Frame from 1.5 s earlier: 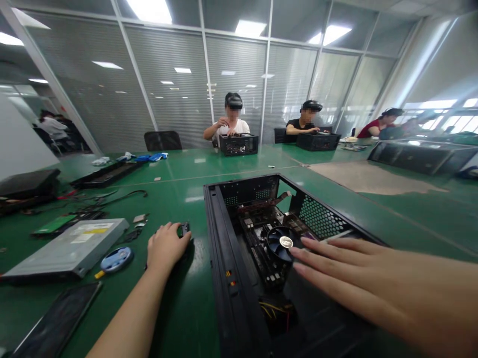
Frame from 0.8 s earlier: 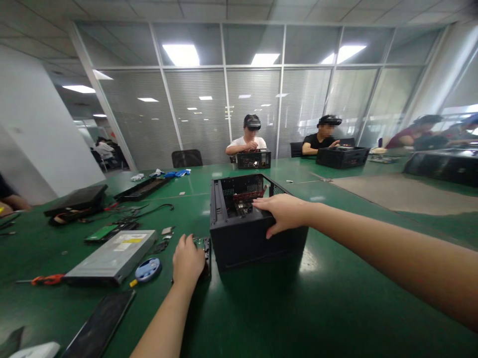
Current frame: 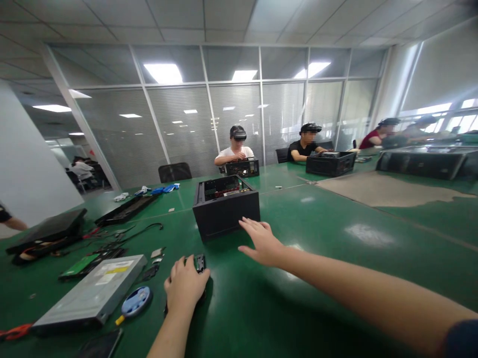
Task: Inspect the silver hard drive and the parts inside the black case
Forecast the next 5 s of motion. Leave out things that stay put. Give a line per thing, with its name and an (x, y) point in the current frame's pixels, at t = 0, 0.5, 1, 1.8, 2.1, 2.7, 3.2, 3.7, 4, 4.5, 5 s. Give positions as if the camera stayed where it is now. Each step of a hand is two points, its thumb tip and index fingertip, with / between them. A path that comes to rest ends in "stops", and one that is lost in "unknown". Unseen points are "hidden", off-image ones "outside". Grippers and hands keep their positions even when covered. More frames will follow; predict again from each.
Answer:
hard drive with green circuit board: (191, 276) (191, 276) (191, 276) (191, 276) (191, 276) (191, 276) (191, 276) (191, 276) (191, 276) (191, 276) (250, 281)
left hand: (203, 267)/(194, 256) (204, 266)/(198, 254) (204, 267)/(195, 255) (207, 274)/(202, 260) (206, 275)/(202, 261) (205, 272)/(198, 258) (207, 271)/(199, 258) (208, 271)/(202, 260) (208, 271)/(203, 260) (215, 273)/(214, 262) (254, 274)/(251, 259)
right hand: (242, 248)/(240, 222) (284, 259)/(279, 251) (281, 266)/(277, 259) (281, 267)/(277, 263) (282, 267)/(278, 263) (282, 267)/(278, 262) (282, 268)/(278, 262) (282, 268)/(278, 262) (282, 268)/(278, 262) (282, 268)/(278, 262) (276, 283)/(257, 275)

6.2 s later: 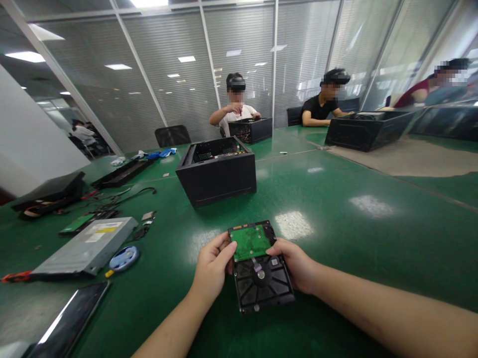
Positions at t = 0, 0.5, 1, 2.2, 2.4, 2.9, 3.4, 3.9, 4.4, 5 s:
left hand: (238, 243)/(240, 234) (232, 245)/(236, 231) (237, 247)/(237, 231) (242, 254)/(238, 227) (242, 255)/(238, 226) (242, 257)/(237, 225) stops

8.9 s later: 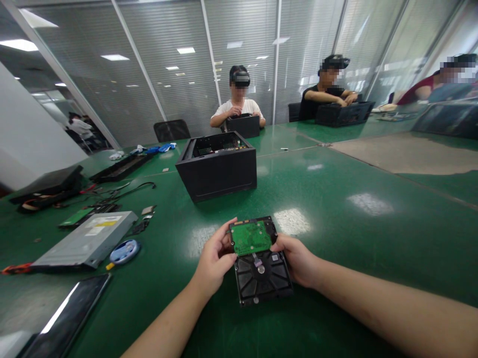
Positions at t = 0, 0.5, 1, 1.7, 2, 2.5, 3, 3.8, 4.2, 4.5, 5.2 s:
left hand: (240, 255)/(238, 221) (240, 254)/(238, 220) (240, 254)/(238, 221) (240, 254)/(238, 221) (240, 255)/(238, 221) (242, 249)/(238, 222) (248, 247)/(237, 224) (249, 250)/(237, 222) (241, 242)/(239, 227) (235, 236)/(242, 229) (238, 240)/(242, 234)
right hand: (274, 250)/(266, 242) (273, 250)/(265, 242) (274, 250)/(263, 241) (274, 250)/(264, 241) (276, 253)/(265, 241) (271, 252)/(264, 243) (271, 254)/(261, 243) (259, 239)/(256, 240) (259, 240)/(251, 242) (262, 236)/(250, 243) (260, 236)/(249, 241)

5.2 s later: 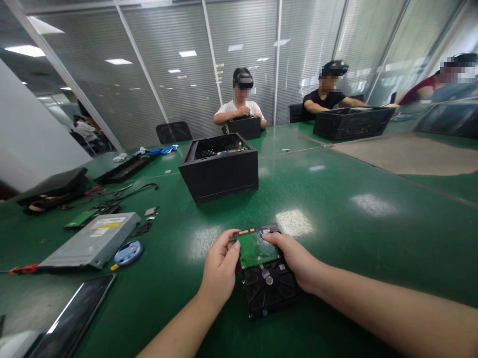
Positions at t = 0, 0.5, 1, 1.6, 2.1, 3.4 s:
open black computer case: (220, 168) (220, 168) (220, 168) (220, 168) (220, 168) (225, 189)
hard drive with green circuit board: (265, 270) (264, 270) (248, 243) (187, 224) (176, 232) (169, 237)
left hand: (241, 241)/(245, 235) (239, 240)/(243, 235) (262, 265)/(237, 224) (201, 228)/(190, 213) (192, 227)/(179, 217) (173, 226)/(177, 220)
right hand: (262, 237)/(252, 242) (263, 235)/(257, 240) (274, 231)/(250, 237) (273, 232)/(252, 240) (272, 214)/(260, 214) (242, 187)/(244, 175)

